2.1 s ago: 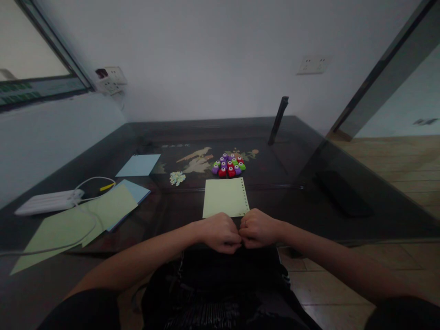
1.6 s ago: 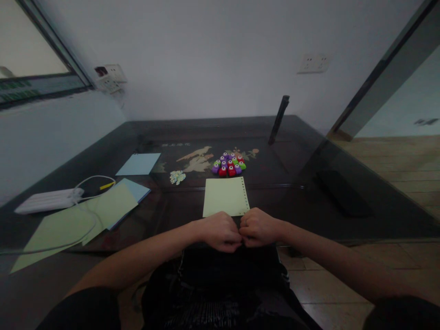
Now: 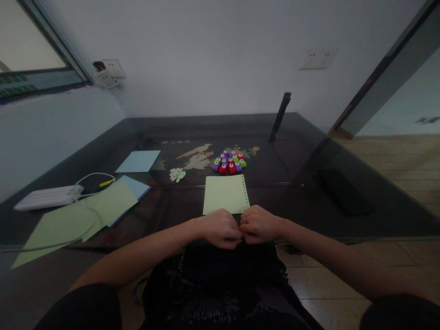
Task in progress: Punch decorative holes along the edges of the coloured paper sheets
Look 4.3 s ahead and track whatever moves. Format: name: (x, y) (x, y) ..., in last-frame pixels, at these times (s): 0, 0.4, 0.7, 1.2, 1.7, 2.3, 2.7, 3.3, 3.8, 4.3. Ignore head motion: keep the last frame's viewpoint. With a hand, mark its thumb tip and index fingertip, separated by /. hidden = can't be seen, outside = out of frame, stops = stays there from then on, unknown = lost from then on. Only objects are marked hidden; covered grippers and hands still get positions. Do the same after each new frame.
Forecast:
left hand: (238, 241)/(231, 241) (238, 241)/(231, 241) (238, 241)/(231, 242) (239, 241)/(231, 241) (239, 240)/(231, 241) (239, 240)/(231, 241) (239, 240)/(232, 240) (239, 240)/(231, 241) (237, 222)/(226, 226) (211, 173)/(209, 165)
right hand: (241, 235)/(247, 235) (242, 235)/(247, 236) (241, 235)/(247, 235) (241, 235)/(247, 235) (242, 235)/(248, 236) (241, 235)/(247, 235) (242, 234)/(248, 235) (242, 234)/(247, 235) (243, 224)/(250, 229) (247, 174)/(244, 169)

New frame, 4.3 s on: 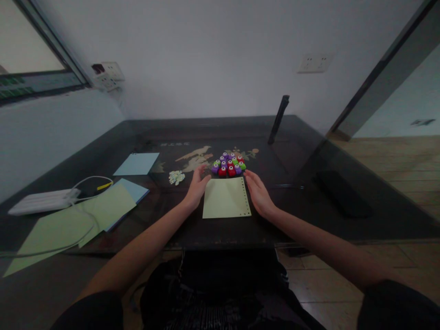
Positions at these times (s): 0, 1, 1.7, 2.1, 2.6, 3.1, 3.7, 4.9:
light green perforated paper sheet: (226, 197) (224, 197) (224, 197) (223, 197) (224, 197) (223, 184) (227, 177) (198, 156)
left hand: (210, 176)/(208, 167) (211, 181)/(214, 172) (215, 190)/(215, 178) (214, 190)/(214, 178) (213, 185)/(212, 179) (209, 172)/(205, 171) (217, 185)/(217, 184) (204, 167)/(204, 170)
right hand: (247, 177)/(244, 172) (238, 176)/(239, 166) (235, 186)/(233, 178) (236, 187)/(235, 179) (236, 186)/(239, 183) (239, 174)/(241, 178) (243, 171)/(246, 174) (238, 171)/(238, 171)

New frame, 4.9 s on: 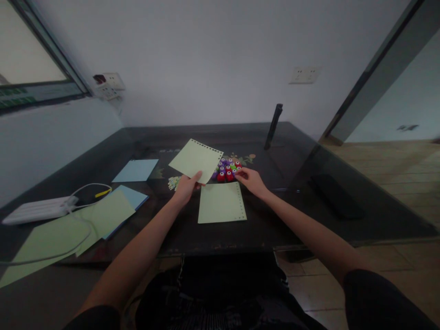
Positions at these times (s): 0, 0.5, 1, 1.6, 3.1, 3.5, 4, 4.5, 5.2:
light green perforated paper sheet: (197, 161) (202, 164) (206, 168) (229, 168) (229, 170) (228, 170) (229, 170) (231, 171) (232, 174)
small red craft punch: (229, 176) (229, 174) (235, 170) (257, 175) (256, 179) (256, 179) (256, 179) (258, 179) (253, 180)
left hand: (203, 172)/(202, 175) (207, 176)/(205, 176) (213, 182)/(210, 180) (232, 186)/(228, 194) (232, 189)/(229, 193) (232, 189)/(229, 195) (232, 190)/(229, 195) (232, 190)/(230, 193) (234, 192)/(231, 197)
right hand: (235, 176)/(235, 176) (225, 178)/(230, 172) (235, 171)/(235, 166) (258, 177)/(256, 172) (255, 180)/(253, 176) (255, 180)/(254, 176) (256, 180)/(254, 176) (257, 179)/(255, 178) (253, 182)/(254, 179)

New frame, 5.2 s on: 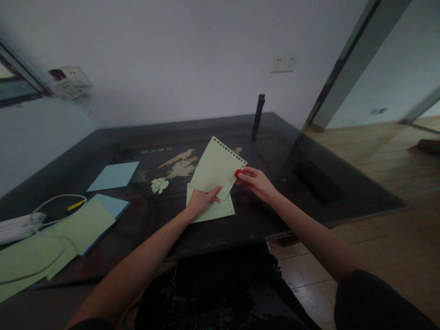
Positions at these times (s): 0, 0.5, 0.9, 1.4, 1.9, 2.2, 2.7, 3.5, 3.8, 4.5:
left hand: (221, 188)/(218, 194) (220, 188)/(218, 195) (220, 188)/(217, 198) (220, 188)/(216, 200) (221, 188)/(214, 202) stops

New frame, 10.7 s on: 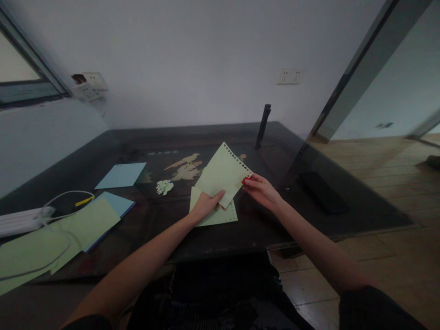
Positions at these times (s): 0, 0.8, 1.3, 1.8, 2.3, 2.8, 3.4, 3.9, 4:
light green perforated paper sheet: (223, 175) (215, 169) (206, 167) (208, 168) (208, 167) (219, 174) (222, 177) stops
small red craft punch: (246, 182) (250, 178) (252, 168) (246, 167) (242, 163) stops
left hand: (223, 192)/(223, 196) (218, 186)/(218, 190) (214, 181)/(213, 180) (214, 182)/(213, 179) (214, 183)/(213, 179) (220, 190)/(218, 183) stops
right hand: (245, 182)/(244, 176) (252, 173)/(247, 173) (249, 171)/(248, 164) (244, 170)/(244, 165) (241, 162)/(242, 158) (242, 183)/(244, 183) (240, 184)/(242, 185) stops

